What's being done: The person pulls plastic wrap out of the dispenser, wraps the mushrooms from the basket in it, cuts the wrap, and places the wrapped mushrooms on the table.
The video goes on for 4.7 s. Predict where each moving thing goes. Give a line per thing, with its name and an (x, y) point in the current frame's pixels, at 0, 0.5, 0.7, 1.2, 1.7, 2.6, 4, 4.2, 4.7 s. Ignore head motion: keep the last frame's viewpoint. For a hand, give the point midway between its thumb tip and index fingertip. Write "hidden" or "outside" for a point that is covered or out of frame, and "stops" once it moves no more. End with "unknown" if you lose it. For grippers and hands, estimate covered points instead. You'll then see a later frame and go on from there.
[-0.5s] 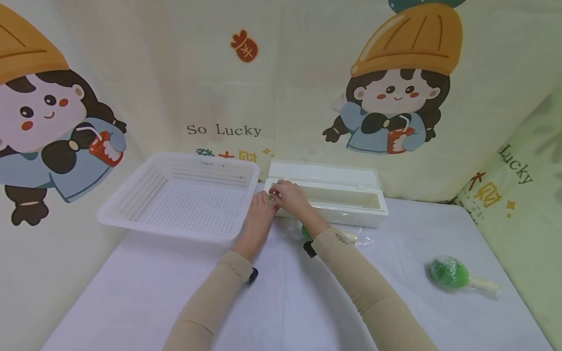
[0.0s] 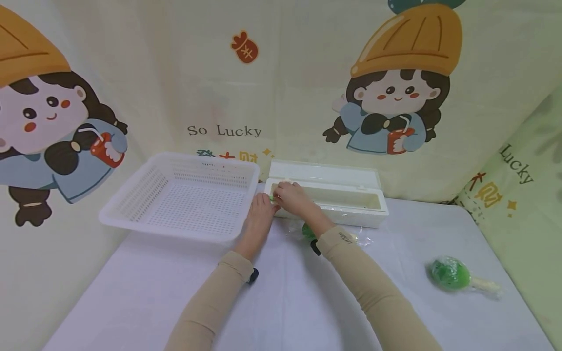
green toy mushroom with cream stem: (310, 232) (310, 232) (310, 232) (310, 232) (310, 232) (310, 232) (324, 235) (325, 238) (326, 245)
clear plastic wrap sheet: (342, 223) (342, 223) (342, 223) (342, 223) (342, 223) (342, 223) (328, 234) (328, 239) (328, 245)
green slide cutter of the dispenser: (273, 199) (273, 199) (274, 199) (281, 200) (325, 203) (384, 209) stops
left hand: (271, 203) (272, 203) (272, 205) (272, 206) (273, 205) (273, 205) (287, 222) (286, 234) (295, 252)
right hand: (274, 200) (274, 201) (275, 201) (284, 201) (328, 207) (388, 213) (365, 230) (367, 240) (356, 256)

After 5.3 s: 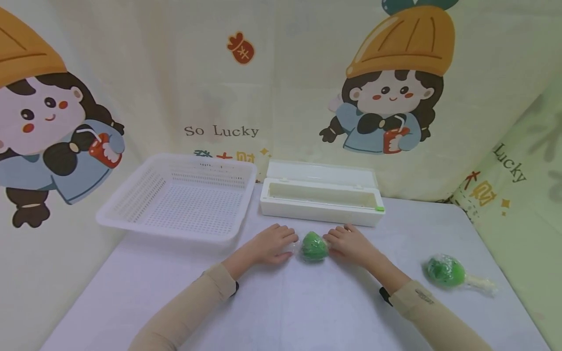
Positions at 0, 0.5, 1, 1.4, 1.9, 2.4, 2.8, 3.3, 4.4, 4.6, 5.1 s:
left hand: (295, 250) (300, 242) (317, 253) (323, 248) (312, 241) (314, 239) (309, 242) (307, 248) (306, 253) stops
right hand: (328, 247) (328, 246) (328, 246) (328, 245) (330, 243) (333, 237) (349, 232) (355, 251) (337, 255) (327, 258) (323, 257)

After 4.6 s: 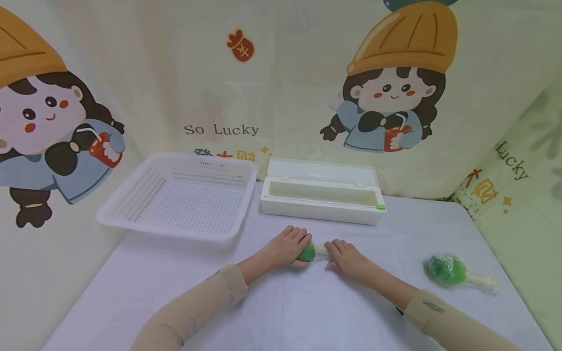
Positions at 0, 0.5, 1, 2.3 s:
green toy mushroom with cream stem: (312, 252) (312, 250) (346, 256) (481, 310)
clear plastic wrap sheet: (318, 252) (317, 250) (350, 254) (484, 311)
left hand: (309, 253) (309, 252) (344, 257) (477, 314)
right hand: (328, 258) (324, 256) (359, 257) (497, 313)

